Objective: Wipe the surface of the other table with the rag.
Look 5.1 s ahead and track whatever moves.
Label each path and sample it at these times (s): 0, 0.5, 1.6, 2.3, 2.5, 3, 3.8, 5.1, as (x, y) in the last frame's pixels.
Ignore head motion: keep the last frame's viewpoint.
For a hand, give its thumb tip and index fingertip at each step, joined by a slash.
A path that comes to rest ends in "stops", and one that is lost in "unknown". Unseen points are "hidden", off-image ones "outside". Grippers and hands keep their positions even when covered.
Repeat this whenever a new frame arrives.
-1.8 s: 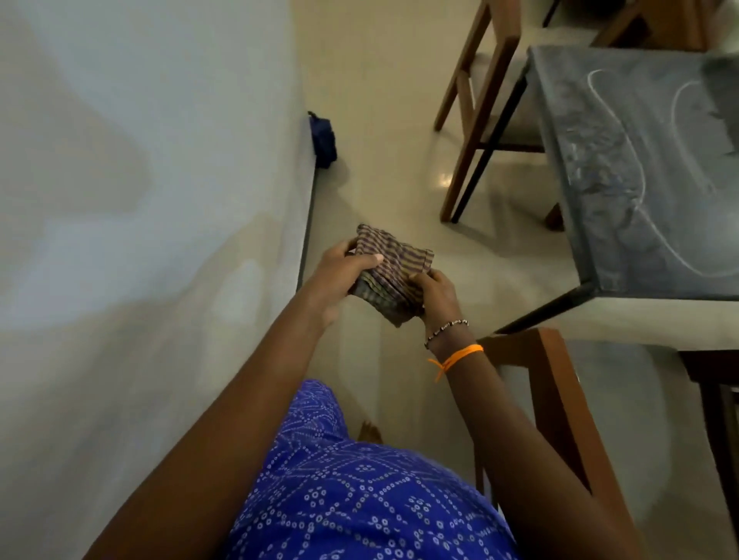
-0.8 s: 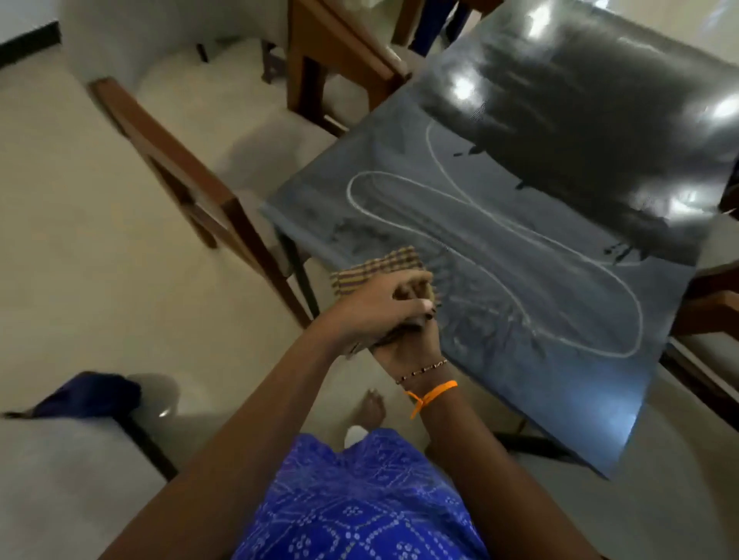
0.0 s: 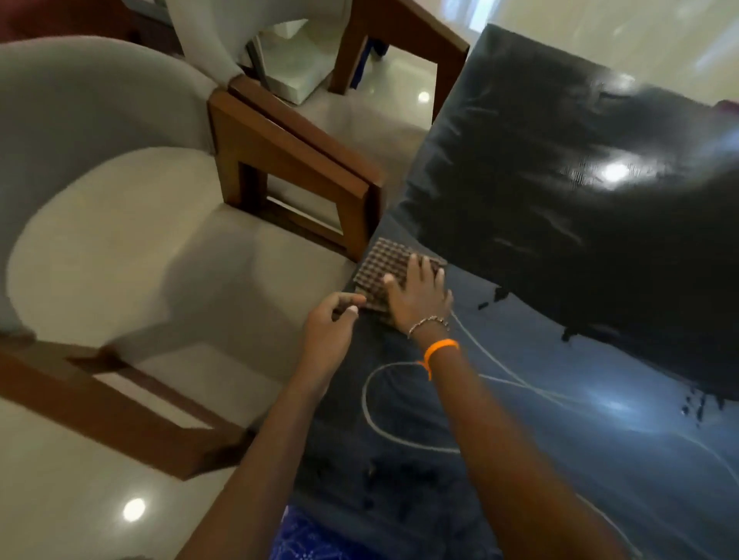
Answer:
brown checkered rag: (396, 274) (413, 209) (438, 156) (515, 267) (623, 310) (683, 327) (680, 296) (444, 275)
left hand: (354, 307)/(368, 298) (373, 228)/(384, 213) (393, 185)/(399, 155) (481, 290)/(489, 263) (556, 345)/(558, 307) (565, 352)/(563, 312) (598, 375)/(600, 333) (395, 303)/(402, 266)
right hand: (389, 276)/(414, 256) (380, 219)/(409, 186) (415, 160)/(434, 132) (489, 277)/(500, 240) (597, 313)/(615, 279) (646, 310)/(681, 288) (650, 289)/(672, 263) (408, 278)/(429, 243)

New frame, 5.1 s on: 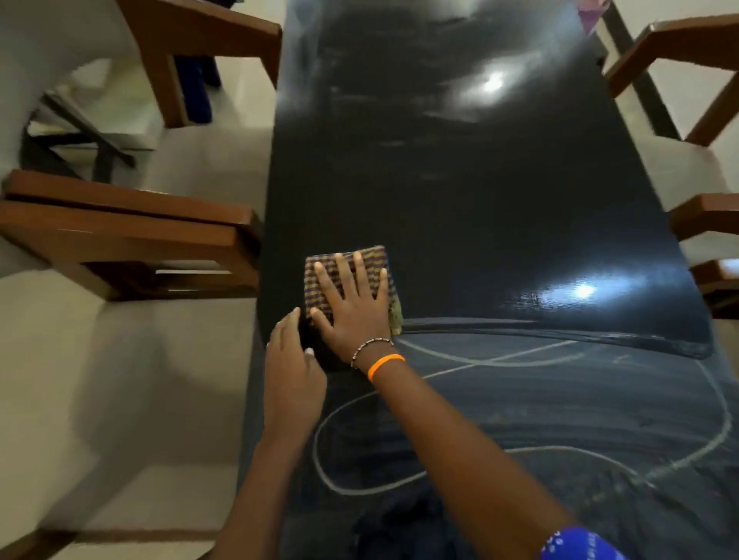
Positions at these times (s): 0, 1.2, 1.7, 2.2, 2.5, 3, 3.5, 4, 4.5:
brown checkered rag: (350, 289) (473, 329) (352, 343) (365, 361) (587, 363) (620, 366) (702, 346) (733, 403) (626, 410)
left hand: (306, 350)/(295, 306) (268, 412)/(250, 368) (230, 409)/(224, 373) (282, 430)/(284, 386) (445, 425)/(448, 387) (509, 421)/(500, 376) (617, 423)/(616, 383) (636, 428)/(621, 392) (560, 443)/(566, 397)
right hand: (314, 309)/(319, 263) (448, 344)/(456, 293) (310, 356)/(323, 311) (342, 389)/(334, 344) (558, 371)/(563, 328) (579, 357)/(603, 321) (676, 349)/(682, 311) (700, 406)/(714, 367) (585, 414)/(604, 367)

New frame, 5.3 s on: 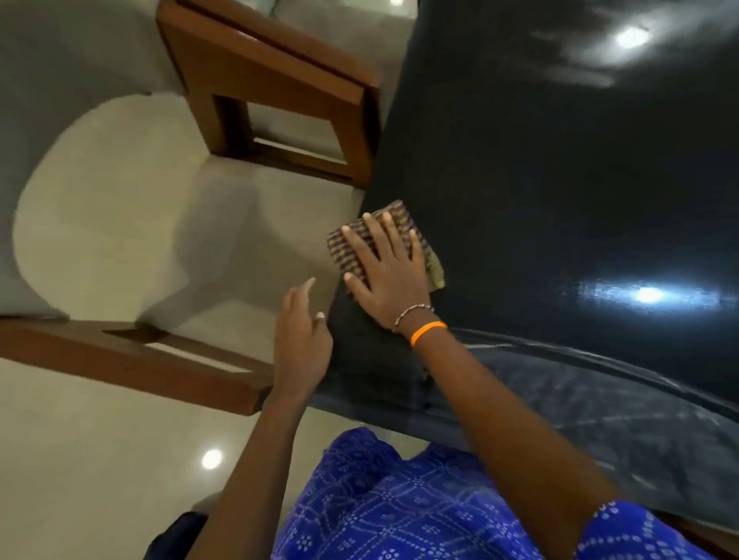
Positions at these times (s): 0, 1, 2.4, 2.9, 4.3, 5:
brown checkered rag: (382, 249) (445, 303) (451, 346) (453, 373) (440, 409) outside
left hand: (319, 311)/(314, 276) (390, 345)/(384, 307) (309, 352)/(320, 313) (304, 387)/(318, 378) (375, 457)/(397, 446) (551, 459)/(558, 420)
right hand: (349, 274)/(349, 229) (414, 326)/(416, 279) (419, 357)/(441, 314) (414, 364)/(451, 322) (405, 433)/(408, 387) outside

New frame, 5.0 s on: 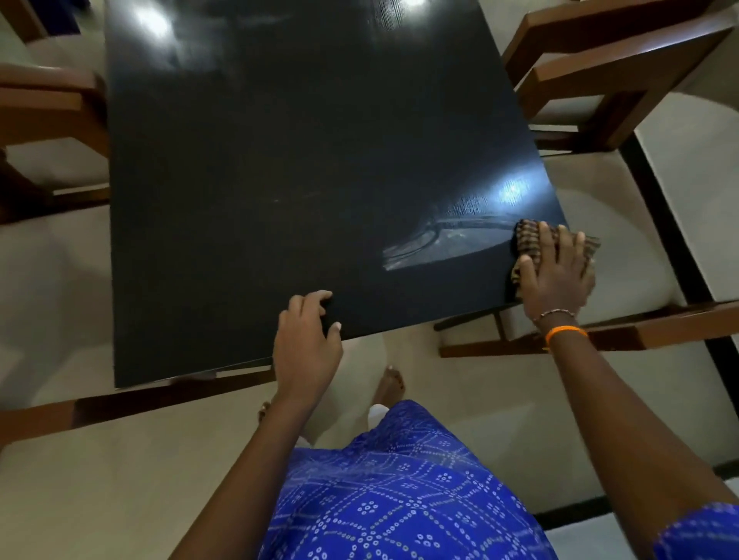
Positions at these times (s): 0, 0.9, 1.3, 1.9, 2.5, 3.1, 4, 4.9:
brown checkered rag: (552, 252) (519, 225) (411, 207) (420, 166) (485, 63) (475, 38) (563, 267) (565, 293)
left hand: (336, 321)/(327, 288) (336, 297)/(327, 260) (282, 262)/(265, 223) (326, 202)/(329, 166) (437, 145)/(437, 112) (448, 135)/(447, 104) (483, 328)/(492, 284) (422, 333)/(419, 295)
right hand: (524, 260)/(544, 229) (492, 228)/(501, 195) (374, 207)/(398, 170) (396, 174)/(399, 142) (463, 62)/(470, 35) (456, 40)/(462, 11) (537, 277)/(552, 242) (556, 290)/(576, 296)

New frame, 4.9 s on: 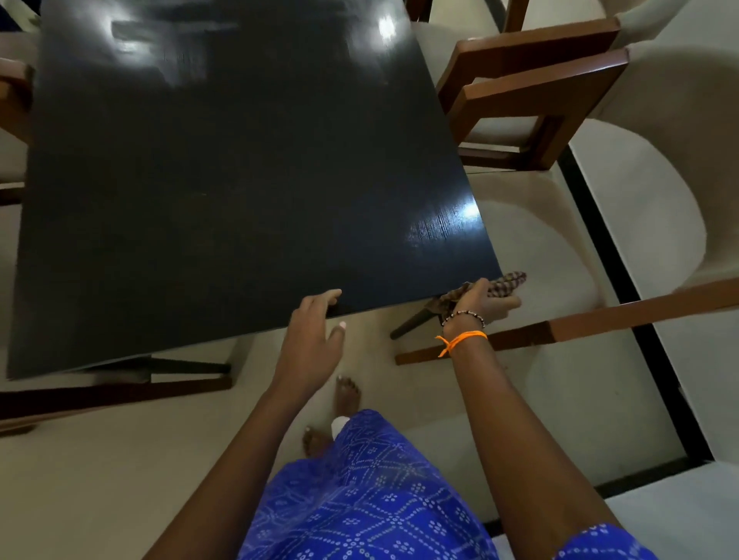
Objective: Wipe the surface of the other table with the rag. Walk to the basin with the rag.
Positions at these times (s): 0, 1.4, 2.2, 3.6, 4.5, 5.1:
brown checkered rag: (485, 289) outside (179, 315) (466, 234) (459, 188) (470, 273)
left hand: (341, 321)/(339, 285) outside (121, 376)/(121, 341) (323, 304)/(323, 271) (376, 298)/(375, 256) (346, 319)/(359, 278)
right hand: (476, 285)/(496, 292) outside (179, 356)/(149, 316) (452, 243)/(454, 224) (430, 199)/(445, 165) (438, 285)/(466, 259)

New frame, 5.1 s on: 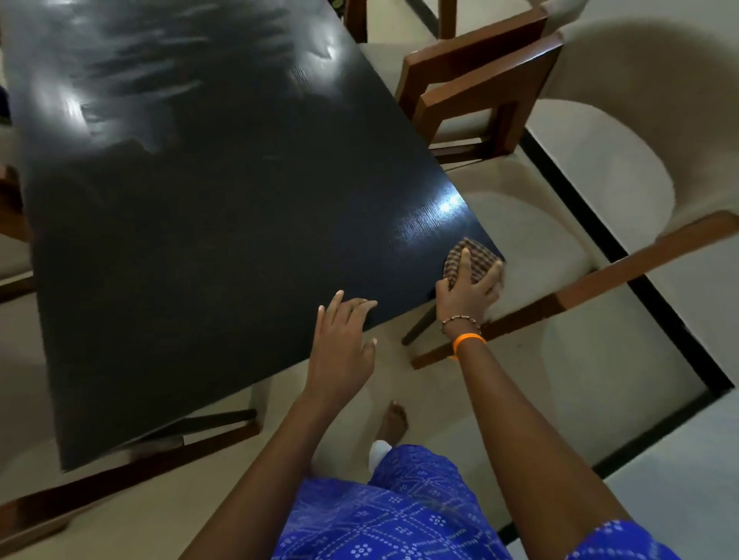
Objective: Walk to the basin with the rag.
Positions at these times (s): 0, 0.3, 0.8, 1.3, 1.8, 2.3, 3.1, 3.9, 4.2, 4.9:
brown checkered rag: (471, 266) (369, 326) (462, 381) (680, 376) outside outside (701, 50) outside outside outside
left hand: (370, 336)/(373, 295) (322, 349)/(330, 319) (452, 353)/(446, 372) (695, 361)/(684, 355) outside outside (703, 51)/(691, 44) outside outside outside
right hand: (444, 283)/(463, 253) (346, 358)/(360, 313) (468, 387)/(469, 344) (714, 392)/outside outside outside (715, 54)/(701, 42) outside outside outside

